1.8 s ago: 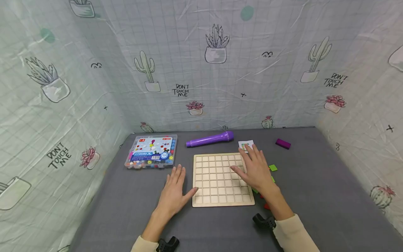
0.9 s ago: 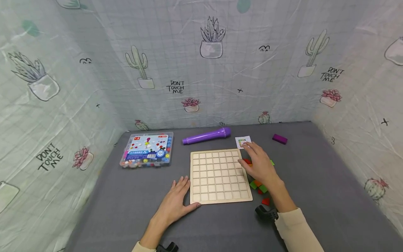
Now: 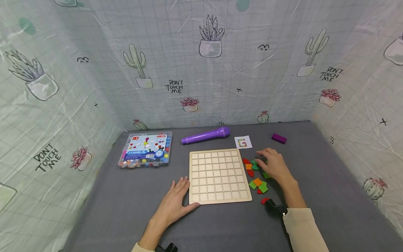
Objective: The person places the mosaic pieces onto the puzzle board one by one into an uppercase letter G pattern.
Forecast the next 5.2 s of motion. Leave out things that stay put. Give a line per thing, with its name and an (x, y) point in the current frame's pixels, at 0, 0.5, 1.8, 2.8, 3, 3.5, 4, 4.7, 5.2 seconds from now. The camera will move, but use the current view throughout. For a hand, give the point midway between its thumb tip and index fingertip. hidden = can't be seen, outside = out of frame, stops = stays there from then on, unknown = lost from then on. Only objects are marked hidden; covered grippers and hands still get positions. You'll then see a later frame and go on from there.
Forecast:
dark green quarter-circle tile: (255, 167) (255, 166) (253, 160) (221, 155) (215, 157) (204, 161) stops
right hand: (256, 158) (253, 167) (251, 160) (221, 155) (215, 157) (204, 159) (200, 161) (200, 161) (204, 158)

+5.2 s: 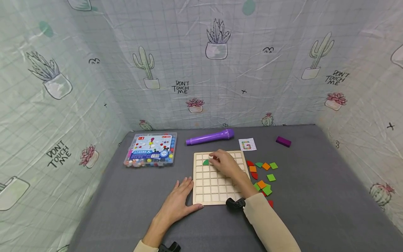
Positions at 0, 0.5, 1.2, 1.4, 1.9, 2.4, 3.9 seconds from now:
light green square tile: (274, 166) (274, 166) (274, 166) (274, 166) (274, 165) (275, 163) (255, 154)
right hand: (208, 159) (226, 158) (261, 159) (267, 161) (274, 165) (275, 166) (256, 154)

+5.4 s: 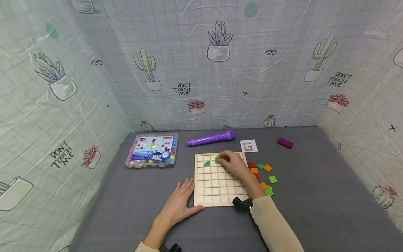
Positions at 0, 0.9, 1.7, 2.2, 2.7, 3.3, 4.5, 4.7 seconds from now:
right hand: (217, 159) (212, 162) (216, 160) (232, 159) (249, 160) (264, 165) (269, 165) (268, 163)

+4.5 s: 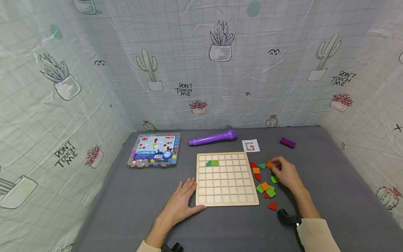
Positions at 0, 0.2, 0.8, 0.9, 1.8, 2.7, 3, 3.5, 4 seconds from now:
orange square tile: (269, 165) (268, 163) (251, 156) (247, 156) (225, 161) (222, 163) stops
right hand: (271, 165) (270, 163) (252, 157) (248, 156) (224, 160) (221, 162) (225, 160) (238, 161) (255, 163)

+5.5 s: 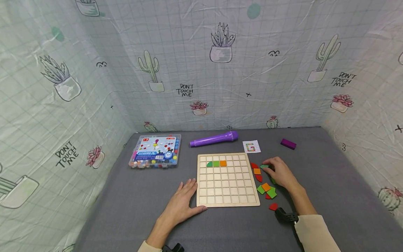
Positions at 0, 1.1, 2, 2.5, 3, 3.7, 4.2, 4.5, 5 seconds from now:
dark green quarter-circle tile: (264, 167) (251, 159) (230, 162) stops
right hand: (263, 168) (250, 158) (229, 162) (228, 164) (229, 162) (251, 166) (267, 172) (272, 176) (274, 180)

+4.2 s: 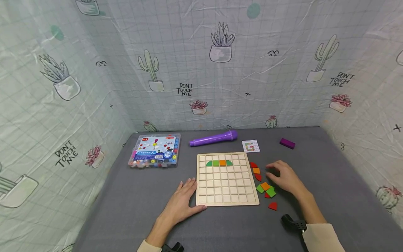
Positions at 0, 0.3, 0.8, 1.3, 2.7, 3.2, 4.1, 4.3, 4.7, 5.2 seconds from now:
light green square tile: (274, 179) (274, 179) (274, 179) (276, 177) (227, 165) (217, 167) (209, 169) stops
right hand: (266, 172) (271, 175) (273, 179) (274, 178) (227, 165) (216, 166) (208, 169) (208, 169) (210, 169) (220, 169)

